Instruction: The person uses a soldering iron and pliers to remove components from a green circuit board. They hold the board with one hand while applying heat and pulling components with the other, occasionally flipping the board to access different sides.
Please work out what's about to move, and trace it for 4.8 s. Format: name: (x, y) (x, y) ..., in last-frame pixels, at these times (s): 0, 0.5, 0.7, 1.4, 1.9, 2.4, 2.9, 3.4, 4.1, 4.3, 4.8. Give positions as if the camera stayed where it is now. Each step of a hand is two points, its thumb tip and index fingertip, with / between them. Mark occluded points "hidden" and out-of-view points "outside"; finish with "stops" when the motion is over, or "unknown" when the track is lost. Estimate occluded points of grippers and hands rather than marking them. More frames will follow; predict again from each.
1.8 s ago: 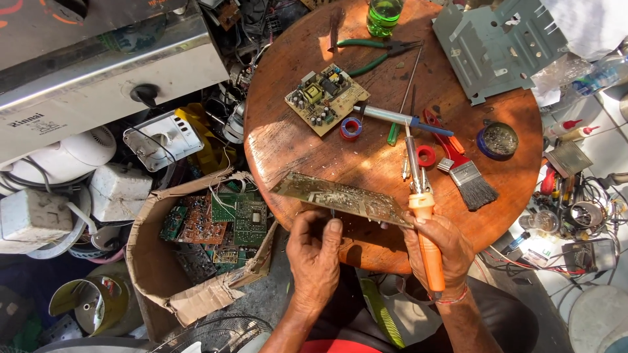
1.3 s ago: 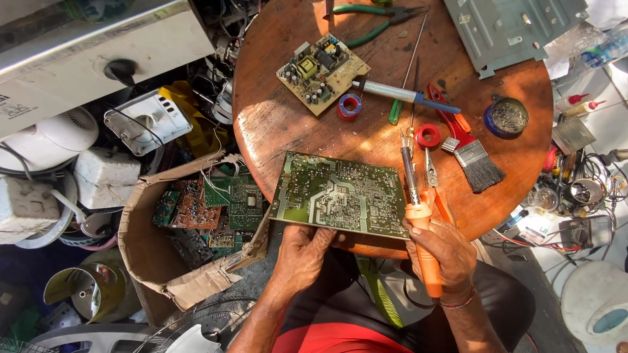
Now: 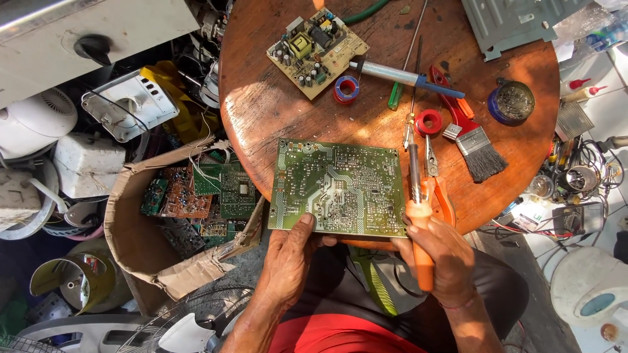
large green circuit board: (339, 188) (336, 178) (338, 178) (352, 180) stops
orange-handled soldering iron: (419, 216) (395, 285) (388, 285) (394, 282) (391, 279) (394, 278) (391, 271) (394, 276) (392, 277) (392, 275) (416, 257)
left hand: (309, 216)/(325, 213) (266, 212)/(298, 225) (280, 214)/(300, 222) (304, 227)/(326, 235) (305, 228)/(327, 234) (305, 227)/(325, 234) (305, 227)/(326, 236) (305, 226)/(325, 236) (306, 226)/(325, 238) (306, 225)/(325, 239) (305, 223)/(322, 243)
right hand: (396, 242)/(415, 232) (390, 318)/(399, 293) (378, 312)/(393, 293) (394, 305)/(402, 289) (389, 306)/(401, 288) (397, 303)/(407, 286) (391, 291)/(401, 280) (395, 302)/(406, 285) (390, 300)/(400, 286) (392, 301)/(401, 285) (438, 266)/(425, 253)

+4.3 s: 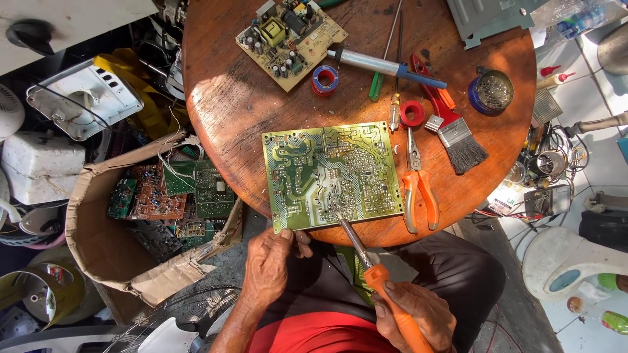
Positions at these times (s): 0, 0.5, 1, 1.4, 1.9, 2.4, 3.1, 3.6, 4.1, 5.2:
large green circuit board: (332, 176) (331, 176) (332, 175) (332, 174) (333, 174) (332, 174) (332, 173) (333, 173) (331, 189) (327, 186)
orange-handled soldering iron: (378, 277) (401, 254) (377, 274) (375, 277) (381, 277) (377, 278) (376, 280) (387, 272) (428, 269) (410, 196)
left hand: (287, 228)/(308, 241) (285, 227)/(304, 245) (286, 228)/(305, 241) (287, 227)/(308, 242) (288, 227)/(309, 241) (288, 226)/(308, 242) (288, 225)/(307, 243) (287, 224)/(306, 242) (277, 236)/(295, 264) (308, 203)/(305, 212)
right hand: (378, 303)/(387, 287) (423, 263)/(410, 250) (380, 302)/(392, 282) (375, 301)/(386, 286) (384, 305)/(393, 284) (379, 301)/(390, 287) (376, 303)/(385, 288) (394, 299)/(405, 279) (412, 302)/(431, 290) (389, 214)/(405, 208)

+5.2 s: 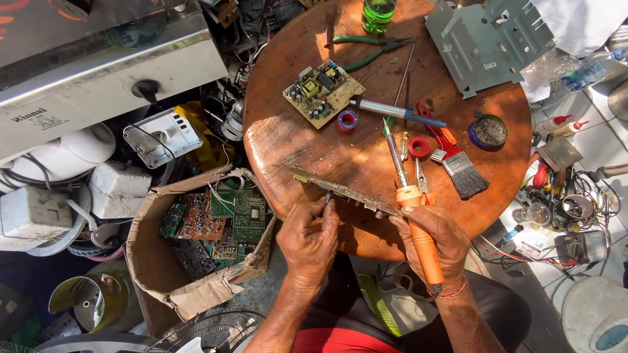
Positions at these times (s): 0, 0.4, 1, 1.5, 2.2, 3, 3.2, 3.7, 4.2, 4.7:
large green circuit board: (345, 193) (339, 187) (335, 196) (334, 201) (333, 200) (342, 210) stops
orange-handled soldering iron: (411, 203) (406, 199) (404, 216) (402, 223) (393, 232) (409, 235) (407, 237) (426, 249) (409, 273) (395, 274)
left hand: (330, 205)/(328, 213) (322, 201)/(321, 208) (324, 214)/(330, 224) (325, 220)/(316, 237) (319, 224)/(317, 231) (328, 239)/(309, 208) (327, 237)/(306, 213) (327, 238)/(308, 221) (329, 241)/(310, 224) (330, 244)/(311, 229)
right hand: (395, 218)/(406, 211) (391, 214)/(403, 205) (390, 234)/(400, 226) (388, 241)/(396, 234) (381, 250)/(388, 244) (404, 269)/(410, 250) (392, 259)/(408, 250) (409, 290)/(426, 261) (423, 295)/(426, 272) (407, 295)/(406, 275)

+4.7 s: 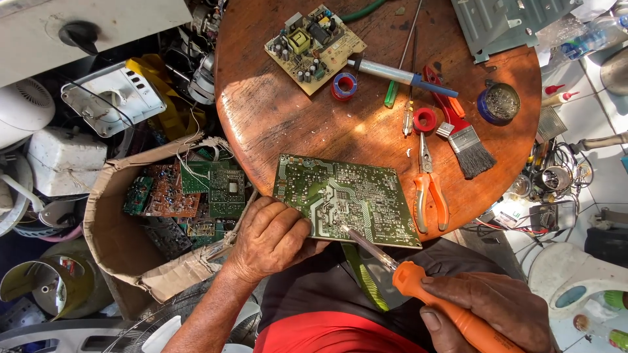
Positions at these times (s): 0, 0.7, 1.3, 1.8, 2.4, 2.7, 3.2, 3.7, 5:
large green circuit board: (343, 200) (346, 200) (348, 198) (347, 197) (349, 198) (347, 198) (349, 193) (363, 193) (346, 184)
orange-handled soldering iron: (411, 279) (414, 281) (411, 283) (406, 286) (408, 288) (409, 281) (409, 279) (479, 257) (422, 186)
left hand: (329, 238)/(307, 221) (330, 240)/(310, 225) (333, 240)/(313, 224) (333, 239)/(311, 223) (333, 239)/(313, 225) (334, 237)/(311, 223) (332, 233)/(314, 219) (324, 227)/(321, 213) (339, 201)/(332, 209)
right hand: (425, 304)/(425, 282) (428, 307)/(427, 285) (427, 310)/(426, 285) (420, 313)/(421, 291) (424, 313)/(424, 290) (423, 303)/(423, 283) (413, 312)/(416, 283) (458, 286)/(477, 276) (409, 202)/(415, 197)

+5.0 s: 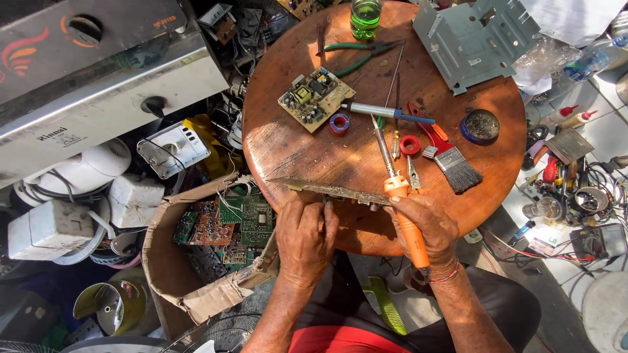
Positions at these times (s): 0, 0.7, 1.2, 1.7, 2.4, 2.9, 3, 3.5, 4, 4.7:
large green circuit board: (334, 191) (333, 193) (337, 183) (338, 180) (347, 159) (343, 160) (347, 163) (346, 182) stops
orange-handled soldering iron: (397, 191) (395, 192) (399, 188) (402, 186) (407, 154) (407, 147) (411, 149) (411, 184) (407, 186) (408, 189)
orange-handled needle-nose pliers: (414, 178) (414, 178) (414, 178) (414, 178) (415, 199) (415, 215) (416, 219) (301, 266) (314, 254) (302, 236)
left hand: (327, 204)/(322, 210) (331, 208)/(328, 214) (337, 204)/(322, 204) (325, 197)/(323, 203) (390, 245)/(385, 241) (437, 220)/(415, 203) (419, 235)/(406, 220) (304, 284)/(294, 290) (312, 271)/(299, 277) (300, 254)/(283, 254)
right hand: (391, 206)/(391, 200) (389, 206)/(388, 201) (393, 203)/(391, 198) (395, 197)/(396, 194) (398, 181)/(399, 164) (394, 174)/(400, 152) (398, 173)/(403, 155) (411, 204)/(409, 194) (409, 202)/(405, 193) (409, 207)/(402, 198)

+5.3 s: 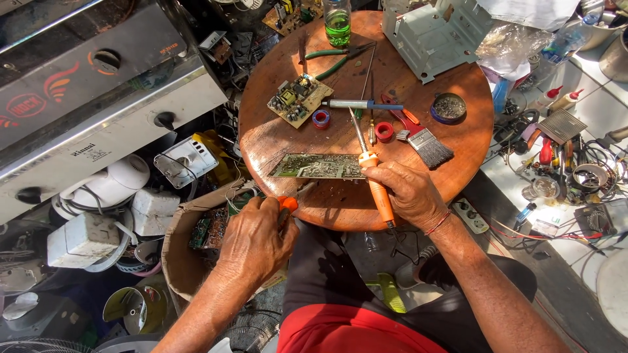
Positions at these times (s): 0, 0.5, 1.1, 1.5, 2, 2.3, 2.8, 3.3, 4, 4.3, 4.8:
large green circuit board: (318, 167) (318, 168) (325, 165) (326, 175) (325, 185) stops
orange-handled soldering iron: (370, 165) (369, 168) (368, 172) (367, 193) (360, 212) (366, 213) (355, 244) (350, 241) (355, 247) (359, 248) (365, 251)
orange-handled needle-nose pliers: (289, 204) (292, 200) (303, 193) (300, 214) (303, 223) (302, 219) (296, 217) stops
left hand: (291, 222)/(279, 224) (292, 220)/(280, 220) (302, 212)/(289, 209) (307, 233)/(292, 215) (310, 242)/(295, 222) (308, 239)/(292, 221) (308, 248)/(290, 221) stops
right hand: (377, 178)/(364, 174) (377, 182)/(364, 176) (376, 187)/(363, 182) (374, 207)/(362, 201) (363, 224)/(355, 219) (356, 240)/(364, 223) (359, 265)/(362, 246) (353, 261)/(355, 243) (358, 267)/(363, 249) (363, 269)/(368, 250) (371, 271)/(376, 257)

